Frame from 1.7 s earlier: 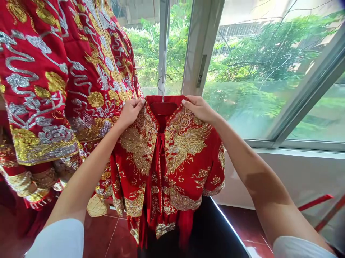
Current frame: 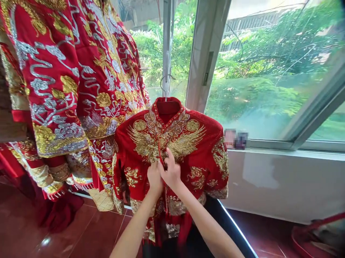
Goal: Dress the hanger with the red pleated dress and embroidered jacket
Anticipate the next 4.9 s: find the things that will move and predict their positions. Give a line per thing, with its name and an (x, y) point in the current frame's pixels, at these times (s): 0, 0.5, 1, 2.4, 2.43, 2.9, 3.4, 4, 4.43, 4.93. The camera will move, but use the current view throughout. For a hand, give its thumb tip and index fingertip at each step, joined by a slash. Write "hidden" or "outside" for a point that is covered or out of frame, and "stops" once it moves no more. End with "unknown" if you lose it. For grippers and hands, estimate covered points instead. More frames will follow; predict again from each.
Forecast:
red jacket with gold phoenix embroidery: (168, 150) (170, 150) (171, 145) stops
left hand: (161, 168)/(163, 170) (166, 202)/(168, 204) (165, 181)/(164, 179) (143, 212)/(142, 216) (144, 212)/(142, 215) (153, 213)/(151, 214) (161, 213)/(159, 216) (163, 212)/(160, 211) (162, 211)/(158, 206) (163, 212)/(158, 206)
right hand: (162, 163)/(167, 150) (166, 187)/(168, 195) (162, 171)/(163, 178) (188, 210)/(192, 209) (188, 209)/(191, 208) (175, 214)/(176, 211) (168, 213)/(171, 209) stops

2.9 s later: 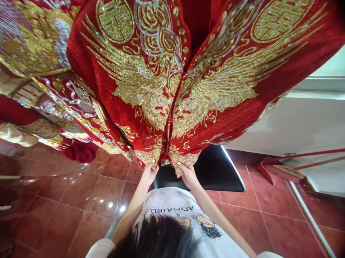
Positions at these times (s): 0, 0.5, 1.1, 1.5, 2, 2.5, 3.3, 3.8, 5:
red jacket with gold phoenix embroidery: (178, 90) (178, 87) (178, 89) (178, 89) (179, 88) (180, 89) (181, 88) (179, 89) (176, 100)
left hand: (155, 161)/(153, 161) (163, 162)/(161, 163) (165, 162)/(162, 160) (165, 162)/(160, 156) (165, 162)/(159, 155) (164, 162)/(160, 160) (163, 161)/(161, 160) (163, 159)/(162, 159) (164, 160)/(162, 157)
right hand: (177, 162)/(178, 159) (171, 163)/(174, 159) (170, 165)/(173, 159) (170, 165)/(173, 161) (169, 163)/(173, 159) (165, 170)/(165, 173) (162, 162)/(164, 165) (163, 159)/(166, 162) (165, 151)/(166, 154)

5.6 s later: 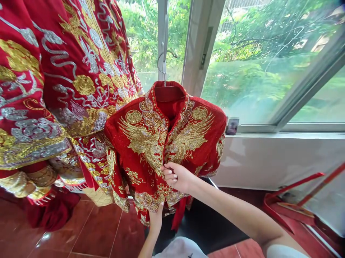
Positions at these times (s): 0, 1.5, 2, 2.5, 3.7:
red jacket with gold phoenix embroidery: (166, 143) (167, 149) (171, 145) (179, 149) (178, 144)
left hand: (163, 200)/(157, 196) (157, 202)/(155, 209) (130, 111)/(122, 109) (131, 120)/(121, 114) (150, 124)/(120, 110)
right hand: (164, 166)/(165, 166) (171, 137)/(174, 148) (214, 114)/(213, 108) (199, 124)/(207, 113) (197, 189)/(199, 191)

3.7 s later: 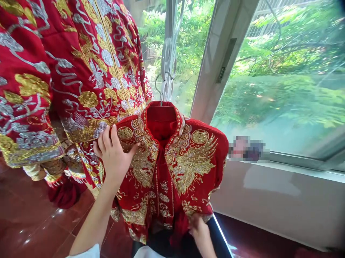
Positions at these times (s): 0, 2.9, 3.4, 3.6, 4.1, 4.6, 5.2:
red jacket with gold phoenix embroidery: (172, 165) (217, 239) (243, 251) (235, 247) (216, 237) stops
red pleated dress: (163, 197) (169, 175) (167, 173) (167, 174) (168, 175) (165, 177) (170, 181)
left hand: (140, 142)/(114, 126) (152, 173)/(155, 171) (158, 205)/(160, 211) (155, 182)/(151, 183) (157, 152)/(149, 147) (148, 158)/(150, 158) (150, 157)/(149, 153)
right hand: (188, 217)/(191, 220) (214, 210)/(215, 216) (254, 245)/(256, 257) unknown

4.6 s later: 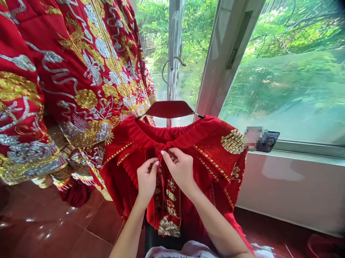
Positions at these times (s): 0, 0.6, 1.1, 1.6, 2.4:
red pleated dress: (175, 176) (183, 184) (185, 192) (181, 178) (184, 180)
left hand: (157, 159)/(159, 158) (161, 158)/(159, 154) (154, 161)/(157, 152) (158, 168)/(153, 167) (161, 175)/(164, 180)
right hand: (164, 149)/(165, 154) (174, 210)/(176, 223) (168, 164)/(163, 151) outside/(214, 240) (164, 178)/(163, 184)

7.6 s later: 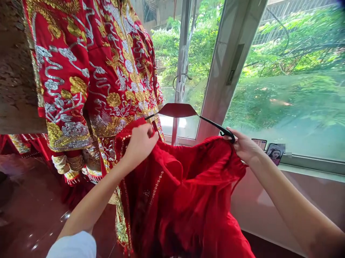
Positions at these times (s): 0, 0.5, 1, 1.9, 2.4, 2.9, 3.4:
red pleated dress: (181, 193) (188, 189) (184, 189) (175, 188) (176, 188) (169, 182) (174, 184)
left hand: (154, 129)/(150, 135) (219, 116)/(208, 119) (219, 117)/(203, 120) (143, 133)/(135, 134) (122, 95)/(111, 106) (108, 90)/(103, 99) (156, 108)/(150, 110)
right hand: (225, 130)/(227, 134) (236, 125)/(234, 136) unknown

